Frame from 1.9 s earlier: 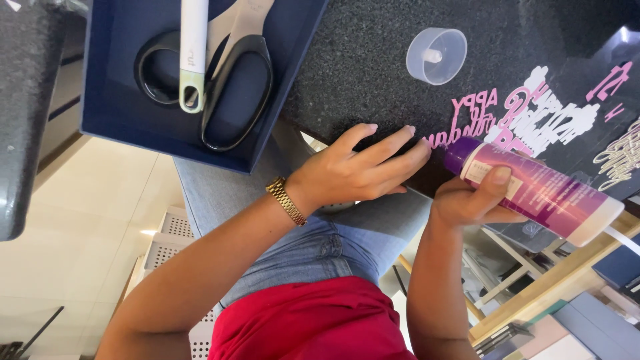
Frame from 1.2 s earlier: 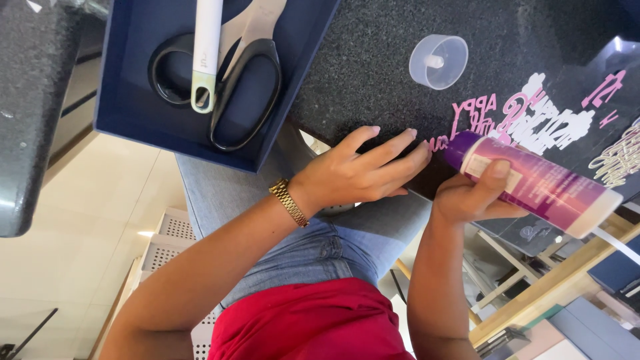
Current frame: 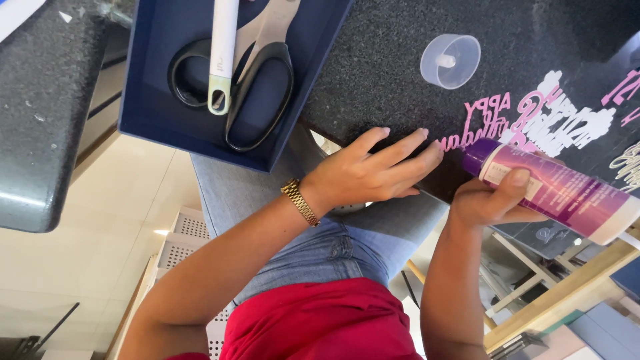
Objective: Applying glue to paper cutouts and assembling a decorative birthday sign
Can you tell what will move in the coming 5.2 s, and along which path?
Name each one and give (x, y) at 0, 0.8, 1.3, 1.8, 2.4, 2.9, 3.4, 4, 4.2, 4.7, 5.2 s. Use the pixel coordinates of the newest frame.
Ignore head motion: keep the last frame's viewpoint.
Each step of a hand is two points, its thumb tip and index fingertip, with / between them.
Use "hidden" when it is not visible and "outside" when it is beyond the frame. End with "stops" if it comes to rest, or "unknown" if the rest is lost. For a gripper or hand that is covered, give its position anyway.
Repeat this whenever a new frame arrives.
pink and purple glue bottle: (550, 190) (553, 192) (548, 188) (549, 194) (541, 189) (537, 184) (532, 194) (533, 192) (533, 187) (531, 182) (525, 187)
left hand: (426, 185)/(441, 151) (425, 184)/(441, 152) (426, 185)/(442, 151) (427, 188)/(442, 154) (429, 192)/(436, 158) (427, 192)/(432, 156) (427, 194)/(433, 155) (427, 193)/(432, 156) (426, 192)/(429, 156) (427, 193)/(429, 156) (427, 193)/(425, 161)
right hand: (521, 174)/(585, 185) (523, 176)/(579, 191) (516, 171)/(582, 187) (522, 182)/(577, 197) (510, 176)/(573, 187) (503, 169)/(562, 174) (501, 178)/(563, 188) (500, 177)/(566, 187) (501, 173)/(558, 175) (499, 170)/(559, 171) (492, 168)/(549, 173)

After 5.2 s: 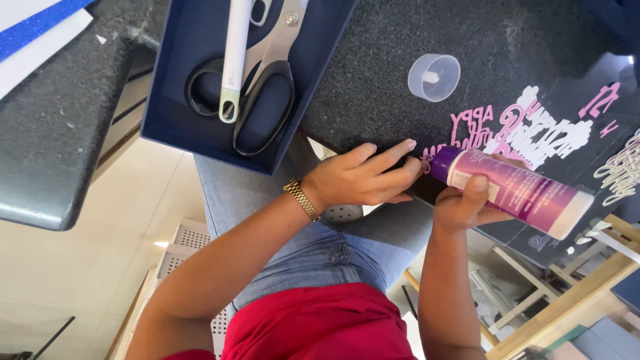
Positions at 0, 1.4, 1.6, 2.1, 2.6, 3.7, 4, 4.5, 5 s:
pink and purple glue bottle: (510, 190) (537, 200) (525, 214) (505, 201) (503, 197) (504, 210) (502, 207) (507, 205) (508, 201)
left hand: (418, 194)/(415, 165) (420, 196)/(429, 163) (422, 198)/(433, 167) (414, 186)/(420, 164) (413, 181)/(423, 163) (411, 184)/(423, 161) (409, 186)/(424, 161) stops
right hand: (480, 173)/(531, 177) (525, 186)/(552, 191) (514, 199)/(537, 200) (478, 175)/(528, 181) (479, 174)/(526, 182) (485, 189)/(525, 197) (482, 187)/(522, 198) (489, 187)/(521, 199) (483, 178)/(524, 188)

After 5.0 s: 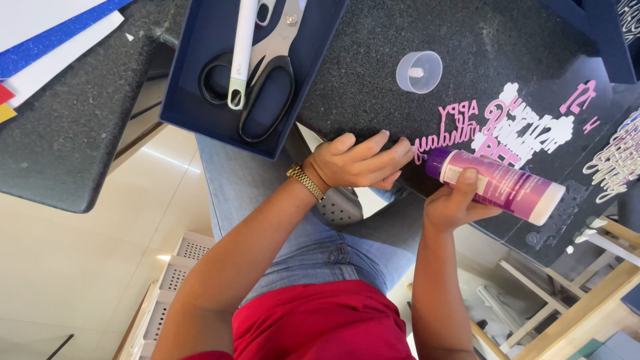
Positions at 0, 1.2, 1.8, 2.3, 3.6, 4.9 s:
pink and purple glue bottle: (494, 185) (504, 174) (534, 194) (531, 226) (537, 223) (529, 234)
pink birthday lettering cutout: (450, 128) (450, 128) (450, 128) (450, 128) (475, 123) (479, 184)
left hand: (398, 173)/(413, 148) (398, 173)/(413, 148) (404, 169)/(417, 150) (413, 137)/(433, 118) (482, 164)/(505, 135) (456, 190)/(468, 154)
right hand: (469, 165)/(507, 172) (483, 153)/(517, 161) (536, 182)/(532, 188) (539, 219)/(527, 212) (521, 227)/(515, 199) (518, 247)/(506, 195)

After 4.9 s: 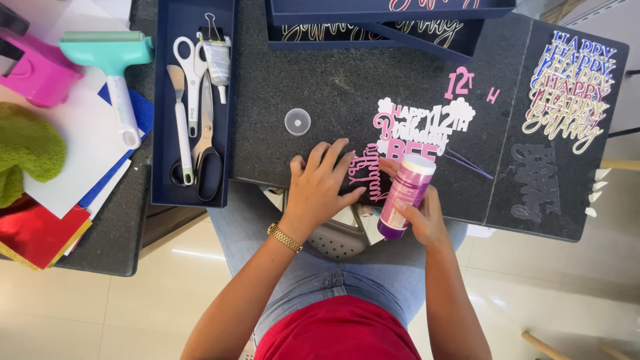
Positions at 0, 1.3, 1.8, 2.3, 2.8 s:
pink and purple glue bottle: (406, 195) (518, 222) (517, 254) (330, 107) (286, 113)
clear plastic bottle cap: (297, 122) (399, 210) (344, 180) (304, 158) hidden
pink birthday lettering cutout: (367, 173) (353, 181) stops
left hand: (362, 185)/(349, 156) (403, 224)/(417, 192) (413, 230)/(422, 212) (322, 151)/(299, 121) (295, 142)/(268, 119)
right hand: (389, 206)/(382, 173) (488, 227)/(505, 191) (461, 243)/(495, 211) (374, 188)/(410, 139) (271, 136)/(292, 84)

